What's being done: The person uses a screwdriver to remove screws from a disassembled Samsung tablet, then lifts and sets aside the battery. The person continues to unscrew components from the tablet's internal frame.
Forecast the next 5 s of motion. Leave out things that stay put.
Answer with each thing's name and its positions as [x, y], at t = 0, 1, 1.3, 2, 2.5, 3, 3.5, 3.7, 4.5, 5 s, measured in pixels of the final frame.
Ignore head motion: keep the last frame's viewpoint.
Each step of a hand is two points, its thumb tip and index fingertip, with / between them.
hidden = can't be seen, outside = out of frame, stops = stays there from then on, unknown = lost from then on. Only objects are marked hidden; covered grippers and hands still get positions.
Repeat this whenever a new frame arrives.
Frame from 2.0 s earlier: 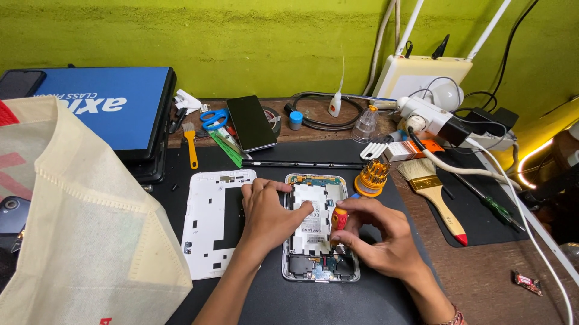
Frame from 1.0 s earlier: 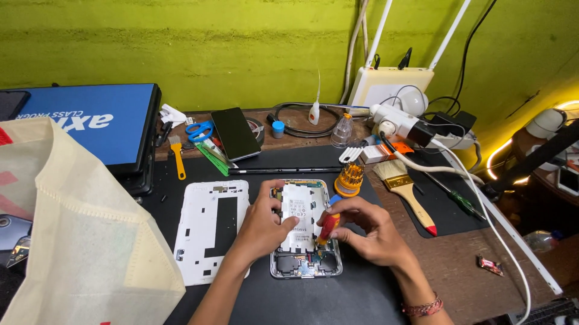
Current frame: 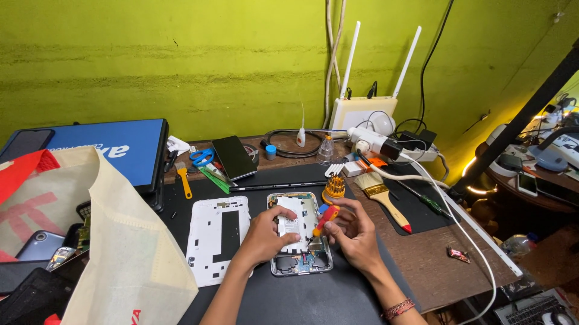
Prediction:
red and yellow screwdriver: [325, 220] [355, 197] [357, 197] [347, 200] [327, 217] [327, 221] [324, 226] [328, 218] stops
left hand: [299, 238]/[295, 220] [291, 224]/[293, 219] [292, 223]/[293, 218] [293, 225]/[293, 218] [292, 226]/[293, 217] [290, 228]/[294, 218] [289, 229]/[289, 212] [288, 230]/[282, 201] [287, 228]/[278, 190] [288, 228]/[278, 188]
right hand: [326, 225]/[332, 204] [355, 200]/[369, 186] [353, 198]/[368, 186] [346, 203]/[359, 186] [327, 221]/[334, 201] [327, 220]/[332, 198] [325, 226]/[330, 203] [330, 217]/[335, 196] [326, 212]/[331, 197] [329, 211]/[334, 197]

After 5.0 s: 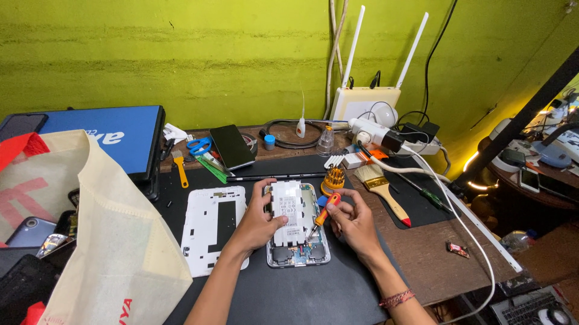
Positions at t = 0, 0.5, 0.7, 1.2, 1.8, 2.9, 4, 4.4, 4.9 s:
white Samsung battery: [288, 213] [288, 213] [288, 212] [287, 208] [286, 204] [285, 203] [285, 198] [283, 194] [284, 192]
red and yellow screwdriver: [327, 210] [324, 228] [323, 231] [324, 227] [322, 223] [322, 220] [324, 217] [326, 213] [327, 210]
left hand: [287, 222]/[277, 182] [288, 217]/[281, 192] [287, 217]/[281, 190] [289, 217]/[283, 195] [290, 212]/[284, 191] [289, 210]/[281, 190] [288, 202]/[277, 183] [286, 200]/[274, 180] [286, 199]/[273, 176]
right hand: [330, 206]/[335, 192] [315, 236]/[310, 221] [310, 242]/[308, 226] [310, 243]/[306, 220] [309, 237]/[305, 218] [308, 234]/[304, 217] [309, 230]/[307, 211] [309, 226]/[310, 206] [309, 222]/[312, 201]

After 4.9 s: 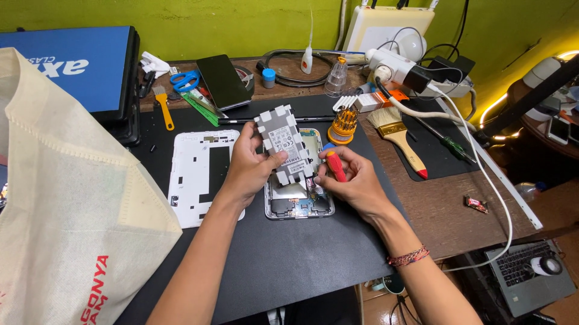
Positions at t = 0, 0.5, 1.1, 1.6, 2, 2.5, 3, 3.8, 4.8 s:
white Samsung battery: [286, 145] [284, 143] [283, 144] [282, 144] [282, 143] [281, 143] [281, 144] [281, 145] [294, 163]
red and yellow screwdriver: [336, 167] [347, 160] [345, 161] [347, 159] [348, 159] [350, 159] [345, 161] [344, 162] [355, 154]
left hand: [288, 154]/[273, 127] [286, 154]/[271, 129] [286, 154]/[272, 131] [286, 153]/[270, 127] [287, 154]/[271, 129] [289, 154]/[271, 124] [285, 156]/[269, 128] [287, 155]/[271, 135] [301, 162]/[290, 166]
right hand: [314, 181]/[318, 156] [320, 172]/[332, 147] [321, 168]/[332, 150] [320, 166]/[333, 146] [320, 167]/[334, 145] [319, 165]/[335, 146] [319, 166]/[330, 151] [322, 163]/[331, 148] [329, 158]/[342, 144]

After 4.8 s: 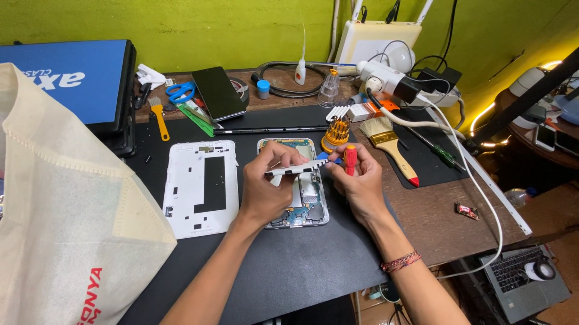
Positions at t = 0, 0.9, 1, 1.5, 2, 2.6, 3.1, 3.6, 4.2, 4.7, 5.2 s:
white Samsung battery: [291, 169] [290, 169] [291, 170] [296, 172] [295, 174] [286, 159] [284, 159] [287, 165] [284, 165] [277, 146] [277, 148]
red and yellow screwdriver: [350, 160] [354, 162] [353, 162] [355, 159] [356, 158] [357, 162] [351, 164] [350, 161] [352, 157] [336, 160] [309, 166]
left hand: [298, 168]/[288, 171] [298, 166]/[284, 172] [299, 169]/[284, 172] [300, 179]/[288, 178] [299, 176]/[287, 177] [297, 165]/[279, 156] [295, 164]/[276, 155] [299, 166]/[281, 168] [294, 164]/[284, 166] [276, 152]/[254, 127] [275, 148]/[253, 124]
right hand: [326, 164]/[337, 151] [331, 163]/[342, 152] [331, 162]/[342, 152] [331, 160]/[341, 149] [331, 160]/[340, 148] [327, 166]/[343, 151] [323, 169]/[337, 154] [324, 163]/[338, 151] [333, 157]/[340, 150] [327, 160]/[319, 154] [286, 179]/[292, 170]

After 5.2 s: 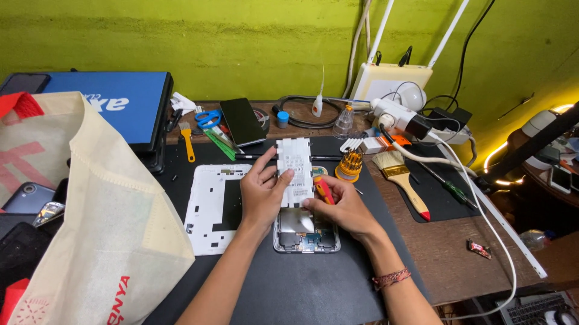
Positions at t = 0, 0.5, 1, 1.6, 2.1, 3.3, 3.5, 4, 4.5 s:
white Samsung battery: [295, 172] [296, 165] [298, 166] [298, 179] [305, 198] [303, 197] stops
red and yellow screwdriver: [324, 191] [330, 190] [332, 194] [342, 184] [343, 194] [339, 200] stops
left hand: [293, 173]/[274, 148] [296, 166]/[274, 141] [297, 167]/[275, 140] [298, 179]/[281, 154] [303, 196]/[289, 174] [305, 193]/[285, 174] [305, 192]/[284, 174] [303, 191]/[283, 172] [303, 187]/[282, 171]
right hand: [302, 203]/[307, 194] [316, 205]/[312, 178] [318, 210]/[313, 179] [331, 193]/[327, 177] [330, 199]/[325, 190] [322, 214]/[322, 192] stops

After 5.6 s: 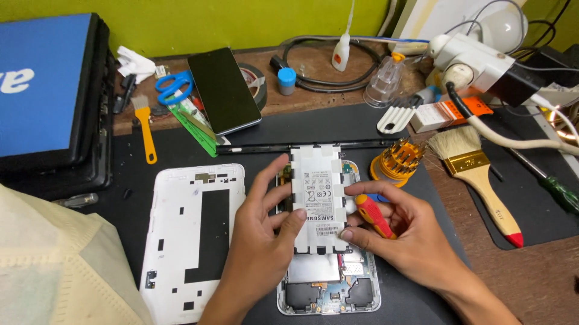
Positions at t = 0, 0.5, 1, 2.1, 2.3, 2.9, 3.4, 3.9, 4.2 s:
white Samsung battery: [318, 199] [339, 222] [341, 207] [320, 204] [325, 200] [293, 207] [241, 209] [213, 212] [215, 213]
red and yellow screwdriver: [374, 216] [384, 208] [415, 218] [381, 229] [381, 229] [353, 234] [290, 245] [257, 237] [248, 240]
left hand: [305, 210]/[288, 158] [324, 222]/[321, 193] [315, 219]/[297, 183] [316, 211]/[287, 165] [324, 214]/[316, 177] [258, 186]/[242, 147] [212, 176]/[214, 157] [185, 177]/[185, 151] [195, 197]/[196, 163]
right hand: [344, 239]/[345, 195] [362, 214]/[365, 207] [375, 211]/[378, 210] [352, 235]/[371, 242] [352, 234]/[370, 240] [320, 237]/[344, 246] [259, 266]/[261, 196] [228, 262]/[222, 210] [222, 274]/[224, 232]

